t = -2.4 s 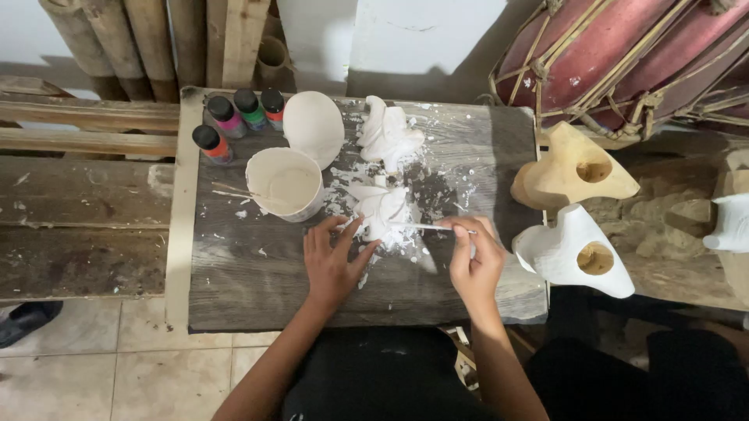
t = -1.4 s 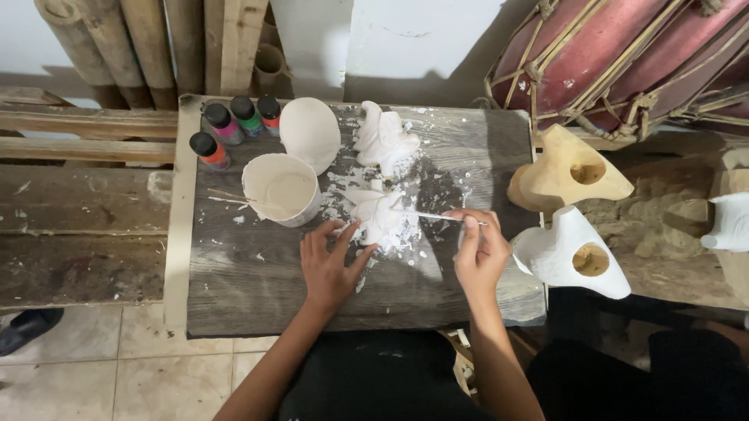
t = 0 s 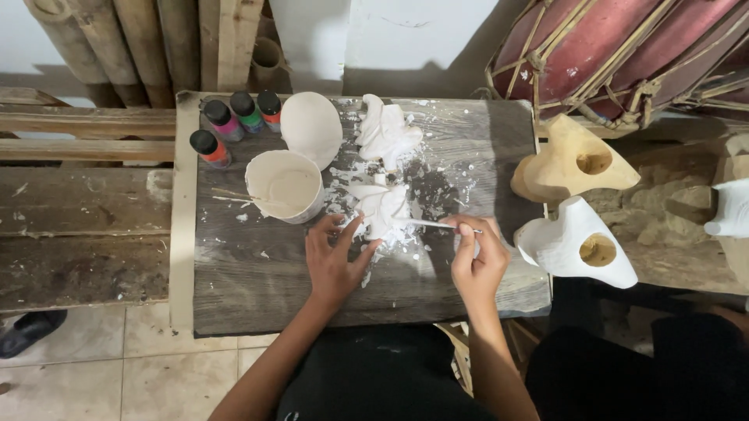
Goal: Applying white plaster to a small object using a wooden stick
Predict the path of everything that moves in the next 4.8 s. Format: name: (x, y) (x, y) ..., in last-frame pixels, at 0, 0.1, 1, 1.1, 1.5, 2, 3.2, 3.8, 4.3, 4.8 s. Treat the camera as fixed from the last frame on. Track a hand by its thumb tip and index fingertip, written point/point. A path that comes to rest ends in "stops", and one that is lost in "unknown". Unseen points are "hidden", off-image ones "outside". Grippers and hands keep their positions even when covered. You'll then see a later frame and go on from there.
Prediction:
thin white applicator stick: (437, 225) (433, 224) (409, 191) (370, 177) hidden hidden (439, 202) (441, 201) (443, 204) (439, 193)
left hand: (379, 239)/(360, 219) (380, 239)/(360, 218) (371, 250)/(355, 223) (370, 250)/(354, 223) (365, 249)/(346, 222) (364, 247)/(344, 220) (383, 237)/(368, 211) stops
right hand: (467, 221)/(447, 225) (460, 220)/(441, 225) (454, 188)/(434, 191) (407, 168)/(390, 172) (276, 177)/(277, 173) (291, 180)/(289, 180) (480, 194)/(463, 206) (474, 191)/(455, 201) (478, 195)/(460, 202) (485, 186)/(465, 192)

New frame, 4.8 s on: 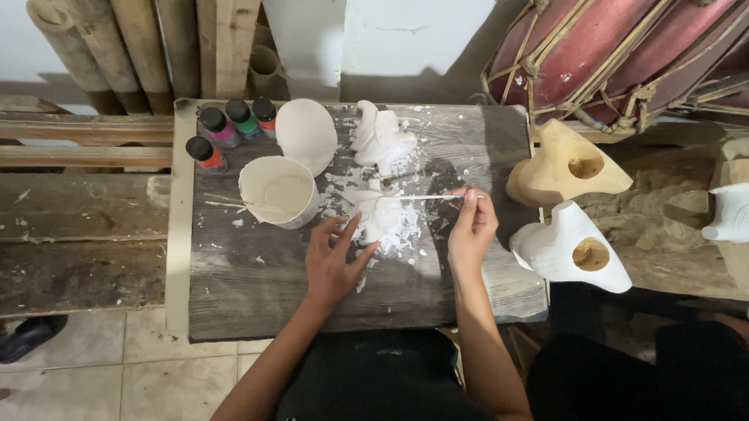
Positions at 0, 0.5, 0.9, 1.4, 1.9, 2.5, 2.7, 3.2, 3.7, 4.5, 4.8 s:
thin white applicator stick: (431, 198) (440, 224) (442, 223) (438, 230) (430, 228) (430, 220) (424, 220) (433, 230) (434, 231) (417, 210) (421, 208)
right hand: (476, 191)/(457, 197) (477, 218)/(459, 226) (481, 216)/(461, 223) (469, 222)/(451, 230) (462, 221)/(443, 227) (461, 216)/(442, 221) (456, 215)/(437, 219) (465, 226)/(445, 231) (463, 228)/(445, 231) (446, 202)/(427, 209) (450, 198)/(431, 206)

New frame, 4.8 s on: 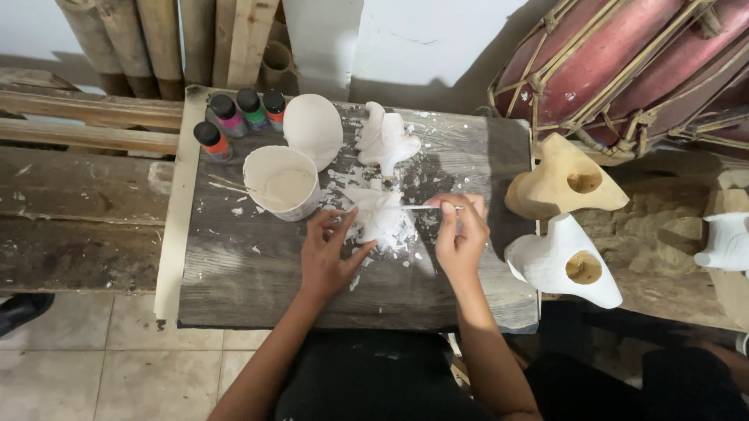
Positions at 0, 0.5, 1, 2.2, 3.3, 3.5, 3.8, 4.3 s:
thin white applicator stick: (419, 207) (415, 200) (428, 204) (431, 214) hidden hidden (338, 171) (418, 211)
right hand: (449, 200)/(429, 206) (443, 192)/(426, 200) (461, 199)/(442, 204) (468, 216)/(447, 218) (276, 174)/(279, 181) (281, 178)/(284, 177) (379, 156)/(364, 168) (459, 203)/(440, 211)

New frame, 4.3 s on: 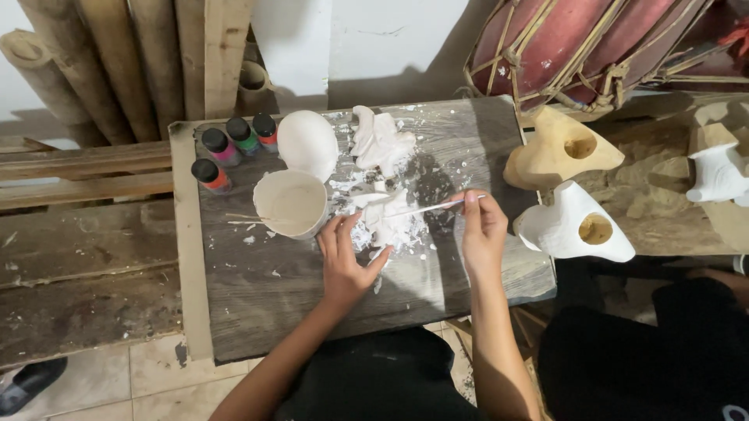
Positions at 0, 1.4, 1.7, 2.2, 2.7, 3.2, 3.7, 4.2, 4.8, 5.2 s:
thin white applicator stick: (432, 207) (429, 221) (435, 229) (454, 221) (458, 230) (452, 227) (445, 218) (436, 227) (437, 229) (443, 226)
left hand: (391, 247)/(357, 218) (400, 243)/(349, 198) (406, 242)/(352, 200) (413, 236)/(362, 196) stops
right hand: (470, 192)/(453, 203) (453, 213)/(439, 220) (461, 219)/(447, 227) (479, 217)/(462, 222) (481, 226)/(465, 231) (476, 221)/(458, 229) (469, 217)/(455, 221) (458, 227)/(444, 229) (459, 230)/(446, 231) (467, 227)/(452, 229)

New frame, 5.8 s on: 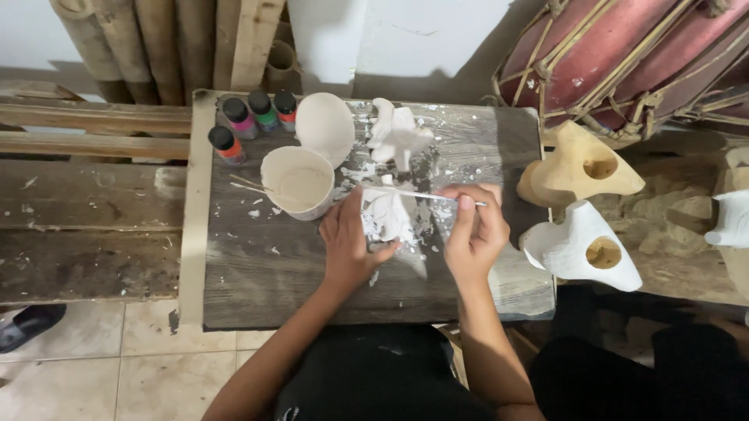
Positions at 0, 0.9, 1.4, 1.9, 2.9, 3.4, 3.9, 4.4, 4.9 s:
thin white applicator stick: (427, 195) (383, 187) (361, 182) (436, 224) (405, 227) (406, 236) (411, 238) (418, 235) (432, 236)
left hand: (401, 244)/(358, 195) (386, 265)/(359, 216) (387, 262)/(361, 207) (386, 257)/(356, 209) stops
right hand: (466, 195)/(444, 196) (295, 180)/(300, 184) (403, 166)/(389, 174) (480, 214)/(463, 228) (420, 229)/(411, 229) (419, 235)/(412, 234) (421, 239)/(413, 239) (430, 240)/(419, 238) (452, 241)/(439, 241)

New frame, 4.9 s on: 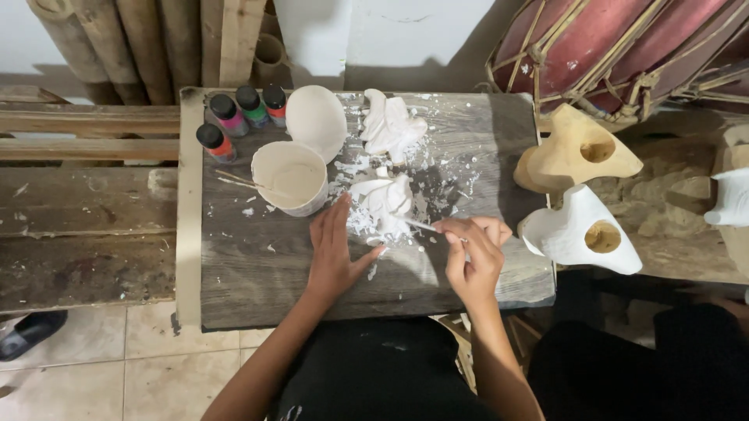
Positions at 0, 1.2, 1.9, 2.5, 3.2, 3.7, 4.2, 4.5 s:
thin white applicator stick: (429, 227) (429, 232) (429, 229) (419, 205) (423, 204) (351, 165) (321, 165) (304, 165)
right hand: (450, 232)/(437, 232) (448, 233)/(436, 235) (447, 233)/(436, 233) (437, 204)/(427, 206) (444, 204)/(433, 207) (380, 151)/(369, 159) (289, 176)/(292, 180) (328, 145)/(314, 148)

